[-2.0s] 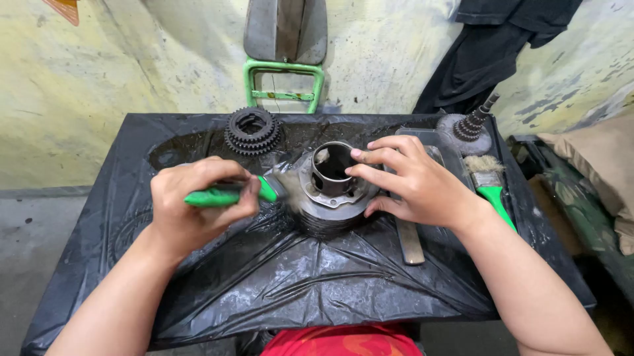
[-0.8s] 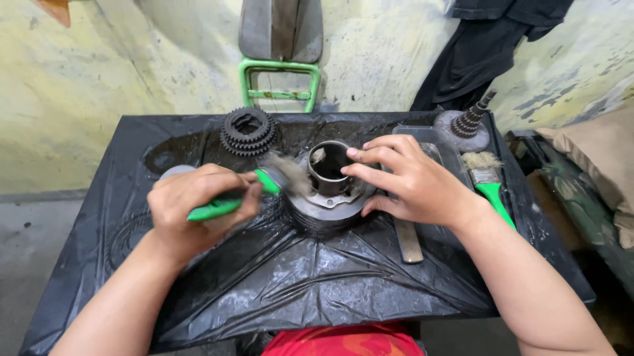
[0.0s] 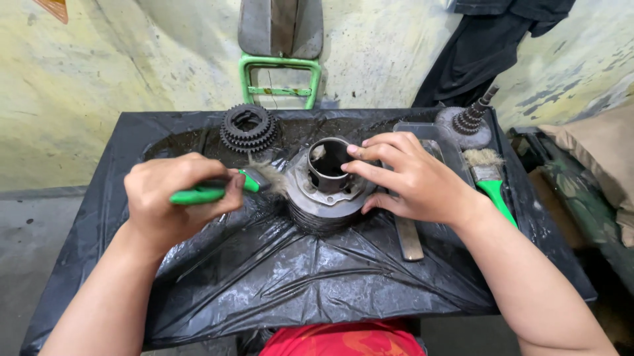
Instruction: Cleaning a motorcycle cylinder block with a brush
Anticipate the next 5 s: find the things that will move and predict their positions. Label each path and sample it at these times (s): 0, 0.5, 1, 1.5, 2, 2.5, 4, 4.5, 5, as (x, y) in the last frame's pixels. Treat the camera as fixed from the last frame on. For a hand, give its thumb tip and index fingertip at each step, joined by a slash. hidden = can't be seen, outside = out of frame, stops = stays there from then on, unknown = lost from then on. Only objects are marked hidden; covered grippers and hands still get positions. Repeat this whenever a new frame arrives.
green-handled paintbrush: (242, 182) (257, 204) (267, 221) (259, 207) (248, 191) (253, 206) (263, 197) (263, 195) (281, 224)
left hand: (237, 173)/(227, 174) (263, 204)/(253, 201) (272, 211)/(263, 207) (264, 209)/(255, 196) (252, 186)/(244, 186) (257, 193)/(248, 191) (270, 194)/(258, 190) (263, 189)/(248, 186) (286, 228)/(274, 219)
right hand: (357, 212)/(348, 167) (356, 211)/(349, 167) (369, 203)/(361, 135) (365, 205)/(362, 139) (339, 216)/(348, 133) (359, 221)/(344, 149) (360, 244)/(346, 155) (366, 233)/(346, 158) (368, 233)/(346, 156)

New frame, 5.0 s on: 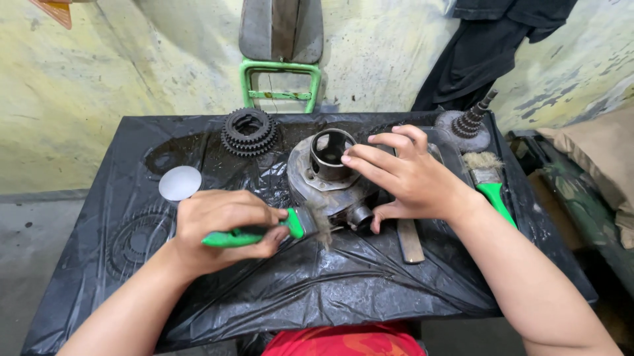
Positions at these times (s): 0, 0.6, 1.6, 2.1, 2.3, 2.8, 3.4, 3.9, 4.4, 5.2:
green-handled paintbrush: (282, 226) (269, 196) (274, 200) (293, 223) (270, 192) (277, 206) (269, 186) (268, 184) (282, 208) (278, 207)
left hand: (288, 231)/(275, 222) (271, 199)/(257, 193) (273, 200)/(259, 196) (296, 226)/(284, 225) (272, 198)/(261, 197) (280, 209)/(267, 205) (266, 181)/(253, 176) (268, 180)/(255, 178) (283, 209)/(272, 205) (282, 205)/(271, 204)
right hand: (368, 236)/(346, 160) (362, 233)/(345, 159) (361, 211)/(353, 146) (352, 219)/(355, 158) (339, 223)/(345, 167) (362, 220)/(355, 138) (362, 220)/(356, 130) (364, 215)/(354, 147) (354, 218)/(358, 157) (358, 228)/(349, 148)

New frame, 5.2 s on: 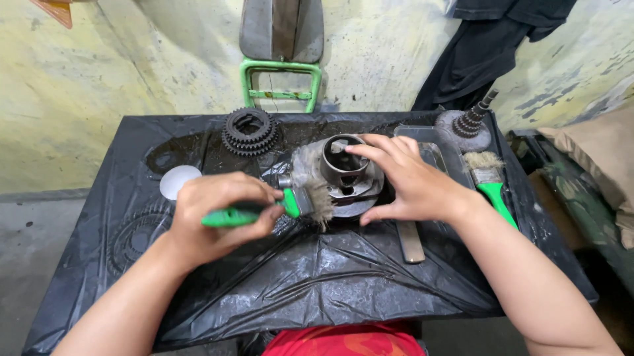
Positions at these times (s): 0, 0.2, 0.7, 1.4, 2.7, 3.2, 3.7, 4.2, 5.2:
green-handled paintbrush: (278, 206) (265, 184) (263, 187) (259, 174) (247, 167) (261, 188) (270, 200) (285, 209) (249, 158)
left hand: (283, 203)/(272, 203) (267, 181)/(256, 178) (261, 180)/(240, 170) (256, 168)/(233, 157) (240, 167)/(203, 152) (261, 187)/(239, 175) (267, 201)/(250, 189) (282, 221)/(266, 196) (246, 153)/(213, 142)
right hand: (359, 227)/(350, 147) (366, 225)/(349, 151) (354, 197)/(349, 159) (340, 222)/(341, 165) (351, 218)/(343, 167) (350, 217)/(342, 167) (351, 217)/(342, 166) (353, 222)/(342, 167) (352, 223)/(341, 167)

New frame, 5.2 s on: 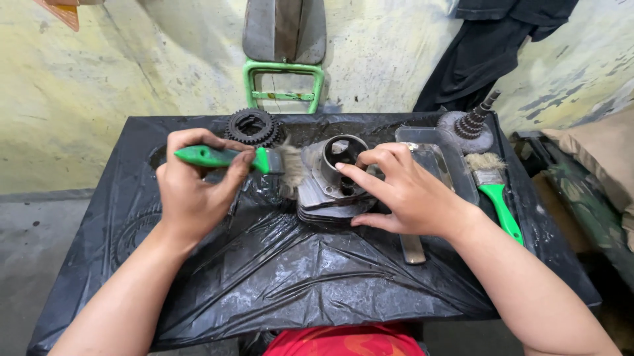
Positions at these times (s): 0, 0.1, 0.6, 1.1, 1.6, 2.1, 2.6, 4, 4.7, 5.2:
green-handled paintbrush: (251, 159) (252, 170) (268, 184) (261, 174) (256, 187) (248, 166) (258, 181) (246, 182) (257, 186) (259, 189)
left hand: (247, 154)/(215, 143) (250, 162)/(217, 152) (270, 187)/(247, 181) (261, 173)/(239, 164) (253, 174)/(227, 156) (245, 154)/(222, 147) (257, 171)/(237, 166) (240, 169)/(224, 167) (254, 170)/(239, 168) (257, 175)/(240, 170)
right hand: (352, 224)/(342, 168) (351, 224)/(342, 167) (304, 229)/(337, 163) (330, 224)/(344, 168) (353, 228)/(355, 175) (331, 238)/(357, 174) (314, 234)/(344, 176) (364, 221)/(351, 168) (364, 230)/(351, 168) (364, 230)/(351, 166)

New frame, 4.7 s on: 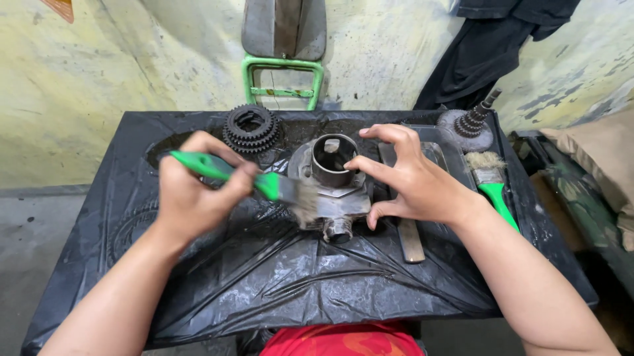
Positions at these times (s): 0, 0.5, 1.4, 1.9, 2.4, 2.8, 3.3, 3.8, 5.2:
green-handled paintbrush: (257, 183) (258, 186) (289, 199) (278, 196) (243, 184) (254, 183) (247, 170) (253, 186) (251, 177)
left hand: (253, 166)/(238, 165) (256, 171)/(239, 166) (288, 208)/(272, 186) (274, 194)/(263, 181) (243, 169)/(229, 166) (254, 175)/(238, 164) (250, 164)/(230, 164) (255, 182)/(236, 180) (252, 170)/(236, 169)

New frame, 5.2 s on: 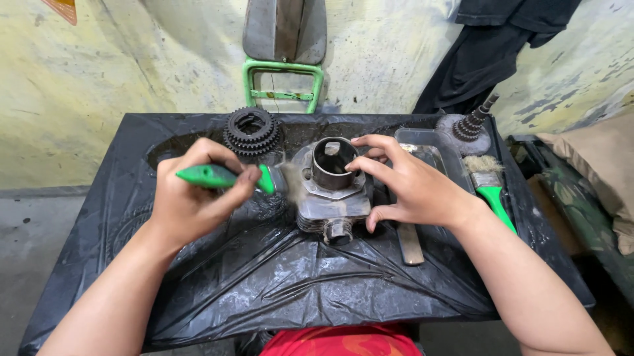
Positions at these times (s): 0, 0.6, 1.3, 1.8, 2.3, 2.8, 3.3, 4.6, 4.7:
green-handled paintbrush: (254, 179) (255, 184) (258, 194) (253, 176) (260, 201) (262, 200) (254, 176) (259, 197) (259, 190)
left hand: (255, 172)/(239, 172) (257, 174)/(241, 169) (263, 188)/(248, 180) (255, 173)/(238, 169) (263, 195)/(247, 185) (265, 194)/(251, 186) (257, 173)/(241, 165) (262, 189)/(246, 178) (262, 183)/(247, 171)

